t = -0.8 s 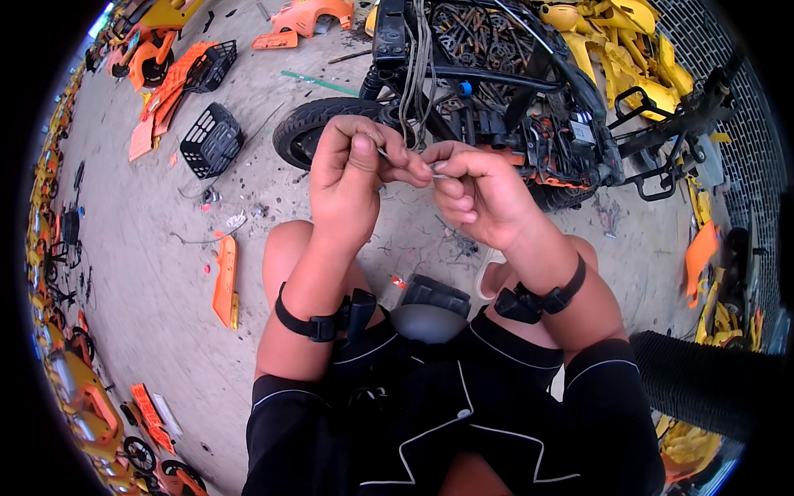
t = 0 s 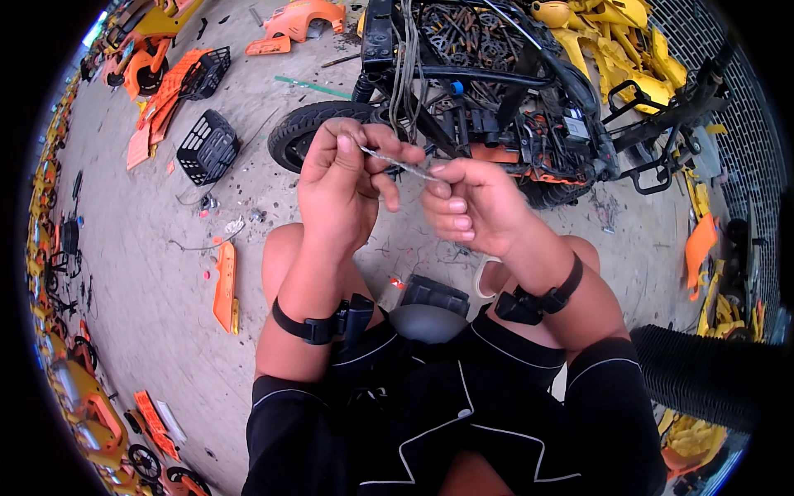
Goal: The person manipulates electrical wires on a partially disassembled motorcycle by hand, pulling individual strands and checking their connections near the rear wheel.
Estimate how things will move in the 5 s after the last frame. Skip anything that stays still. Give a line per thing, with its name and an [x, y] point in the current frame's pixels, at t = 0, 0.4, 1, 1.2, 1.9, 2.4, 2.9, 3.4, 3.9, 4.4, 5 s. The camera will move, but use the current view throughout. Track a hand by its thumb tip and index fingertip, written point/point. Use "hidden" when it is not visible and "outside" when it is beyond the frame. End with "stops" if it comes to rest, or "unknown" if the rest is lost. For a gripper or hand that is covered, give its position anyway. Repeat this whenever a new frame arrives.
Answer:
short twisted silver wire: [399, 165] [394, 167] [393, 165] [380, 162] [381, 182] [387, 175] [387, 174] [369, 176] [380, 165] [374, 194] [388, 186]
left hand: [343, 131]/[365, 135] [335, 127]/[354, 135] [345, 135]/[364, 141] [328, 131]/[351, 136] [340, 126]/[357, 133] [349, 130]/[368, 138] [324, 136]/[349, 139] [328, 123]/[351, 128] [327, 127]/[351, 134] [317, 142]/[344, 140] [357, 138]/[370, 150]
right hand: [441, 169]/[452, 193] [424, 174]/[425, 160] [431, 174]/[427, 159] [424, 162]/[412, 155] [410, 180]/[404, 171] [427, 196]/[419, 175] [429, 179]/[443, 205] [409, 185]/[407, 193] [425, 185]/[427, 181] [408, 202]/[405, 222] [433, 207]/[408, 190]

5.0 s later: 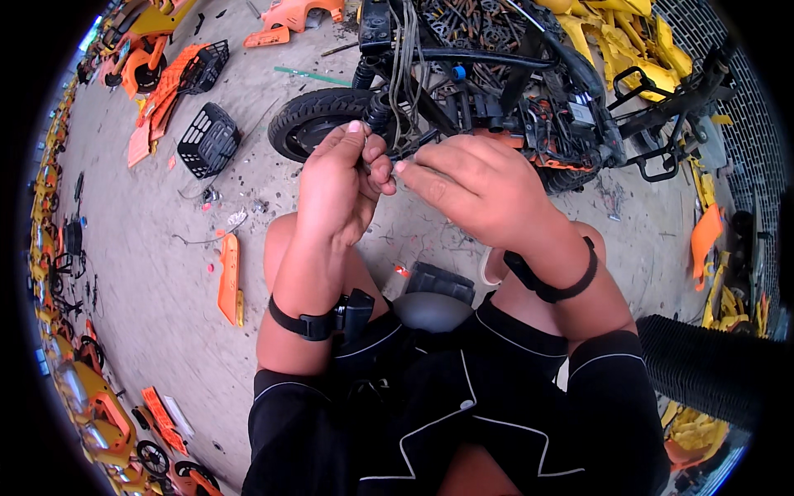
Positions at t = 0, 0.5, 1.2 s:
short twisted silver wire: [388, 171] [387, 175] [448, 219]
left hand: [356, 123]/[370, 135] [352, 129]/[366, 138] [448, 291]/[463, 280]
right hand: [436, 191]/[409, 174] [430, 193]/[419, 182] [443, 186]/[457, 200]

